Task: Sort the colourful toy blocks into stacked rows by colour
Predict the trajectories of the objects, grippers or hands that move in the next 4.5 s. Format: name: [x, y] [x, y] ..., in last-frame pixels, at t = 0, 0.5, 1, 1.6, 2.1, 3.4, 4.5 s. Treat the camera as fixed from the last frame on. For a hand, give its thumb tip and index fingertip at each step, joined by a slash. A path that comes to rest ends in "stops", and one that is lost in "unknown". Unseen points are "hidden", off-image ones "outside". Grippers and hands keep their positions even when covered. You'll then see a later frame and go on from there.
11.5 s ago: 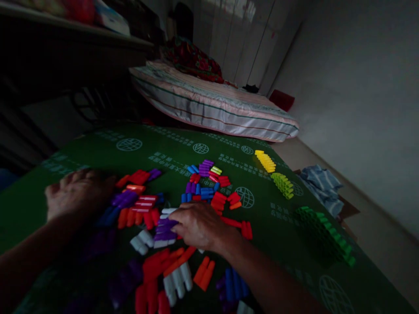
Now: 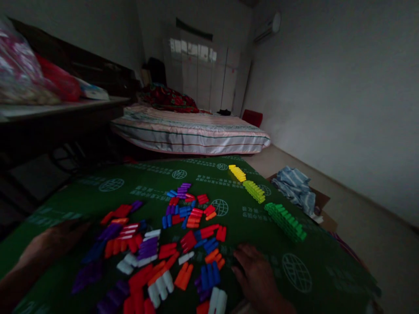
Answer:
purple toy block: [87, 276] [87, 276] outside outside outside outside outside
right hand: [240, 268]/[232, 258] [239, 271]/[235, 261] [240, 271]/[238, 262] [240, 268]/[235, 261] [240, 270]/[236, 261] [241, 275]/[240, 263] [240, 275]/[238, 264]

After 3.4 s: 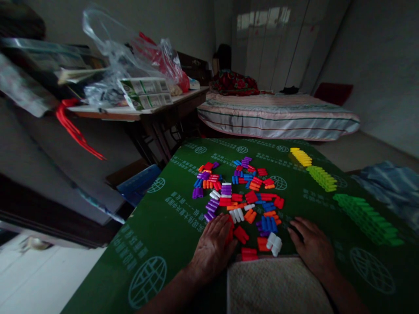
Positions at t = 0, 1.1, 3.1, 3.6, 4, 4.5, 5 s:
purple toy block: [209, 215] [213, 217] [217, 221] stops

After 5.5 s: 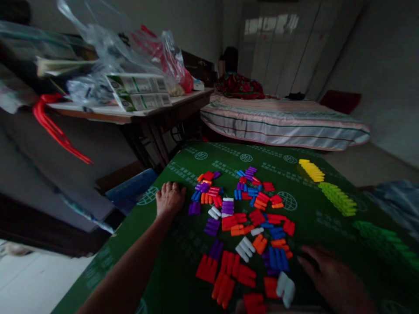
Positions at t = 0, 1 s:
right hand: [301, 258]/[298, 251] [261, 216]/[254, 220]

